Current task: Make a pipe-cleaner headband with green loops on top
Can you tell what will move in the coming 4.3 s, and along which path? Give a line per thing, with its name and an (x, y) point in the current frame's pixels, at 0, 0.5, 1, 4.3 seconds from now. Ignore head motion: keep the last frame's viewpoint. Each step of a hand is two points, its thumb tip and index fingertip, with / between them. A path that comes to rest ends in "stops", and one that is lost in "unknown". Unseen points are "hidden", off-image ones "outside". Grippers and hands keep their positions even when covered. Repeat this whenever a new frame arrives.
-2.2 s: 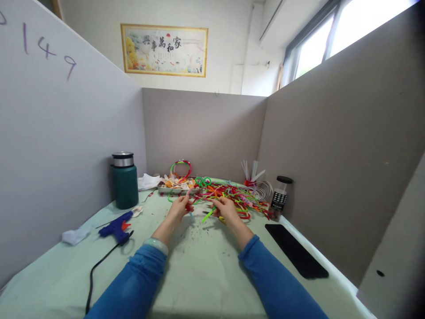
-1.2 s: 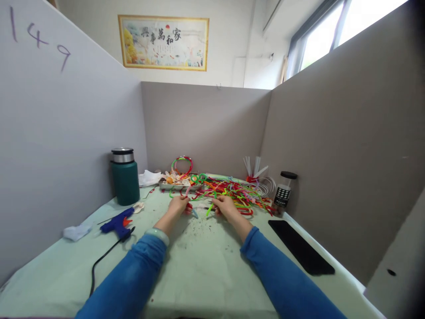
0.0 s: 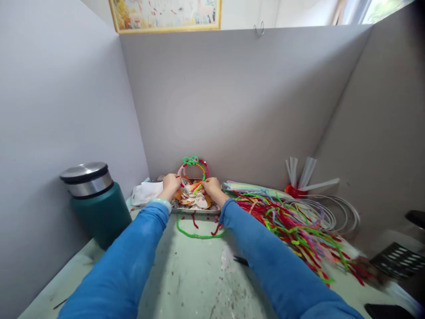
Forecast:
multicolored headband with green loops: (192, 166) (193, 167) (193, 175) (193, 175)
right hand: (202, 183)/(200, 186) (206, 185)/(205, 188) (199, 235)/(198, 207) (331, 223)/(327, 219)

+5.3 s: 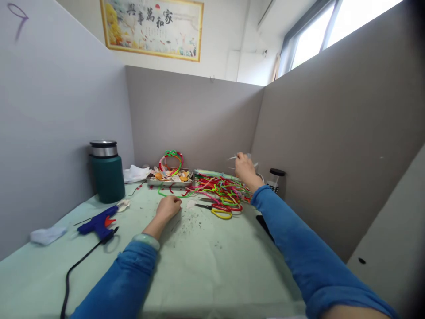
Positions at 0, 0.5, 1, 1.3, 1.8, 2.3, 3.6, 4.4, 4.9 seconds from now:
thin white plastic headband: (239, 159) (185, 184) (175, 174) (173, 167) (184, 168) (190, 239) (208, 244) (208, 220) (209, 219)
green pipe cleaner: (175, 195) (175, 195) (175, 195) (177, 197) (182, 204) (187, 224) (211, 231) (214, 226) (217, 227)
left hand: (180, 203)/(181, 206) (177, 185)/(181, 185) (173, 184)/(175, 186) (162, 189)/(165, 187) (170, 190)/(173, 187) (185, 193)/(184, 188) (197, 202)/(195, 207) (192, 193)/(193, 192) (193, 195)/(193, 195)
right hand: (238, 166)/(234, 163) (193, 188)/(188, 180) (204, 191)/(200, 191) (190, 195)/(188, 192) (200, 187)/(196, 183) (197, 195)/(196, 194) (205, 189)/(203, 192) (194, 201)/(191, 205) (195, 202)/(193, 206)

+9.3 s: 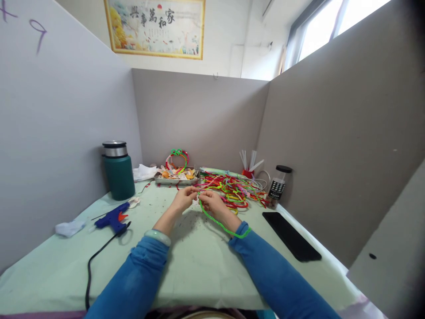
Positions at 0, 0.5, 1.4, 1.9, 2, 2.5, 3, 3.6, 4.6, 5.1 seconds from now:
thin white plastic headband: (214, 226) (215, 226) (214, 226) (215, 227) (215, 227) (214, 227) (214, 226) (214, 228) (199, 200) (198, 201)
green pipe cleaner: (222, 226) (223, 227) (223, 227) (223, 227) (223, 228) (220, 227) (220, 227) (220, 229) (214, 182) (188, 167)

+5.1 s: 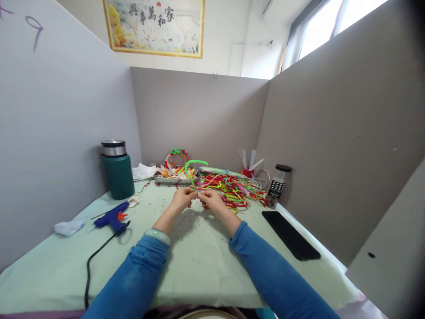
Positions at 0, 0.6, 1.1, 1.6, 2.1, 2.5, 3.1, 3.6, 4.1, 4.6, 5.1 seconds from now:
green pipe cleaner: (188, 166) (182, 167) (190, 160) (192, 159) (189, 166) (193, 175) (186, 182) (188, 184) (195, 191) (195, 192) (199, 197)
left hand: (199, 192)/(195, 197) (199, 191)/(194, 198) (196, 193)/(193, 194) (196, 195)/(199, 194) (196, 195)/(200, 193) (198, 195)/(200, 194) (195, 194)/(197, 194) (194, 193)/(196, 191) (192, 192)/(193, 192) (191, 193)/(193, 192) (199, 202)/(199, 204)

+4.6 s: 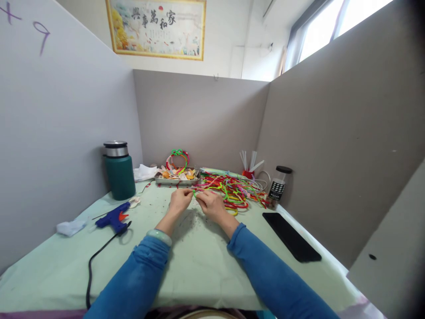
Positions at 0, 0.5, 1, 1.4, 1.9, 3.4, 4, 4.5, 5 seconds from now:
green pipe cleaner: (196, 193) (200, 198) (202, 196) (201, 195) (202, 196) (207, 190) (210, 186) (212, 186) (216, 182)
left hand: (192, 194)/(194, 193) (199, 203)/(200, 205) (200, 199)/(200, 204) (199, 198)/(203, 192) (198, 197)/(200, 196) (197, 196)/(198, 195) stops
right hand: (198, 199)/(195, 200) (203, 195)/(199, 194) (204, 193)/(203, 193) (205, 194)/(203, 195) (202, 197)/(202, 195) (200, 199)/(200, 202) (199, 195)/(200, 197) (201, 192)/(201, 194) (200, 193)/(202, 198)

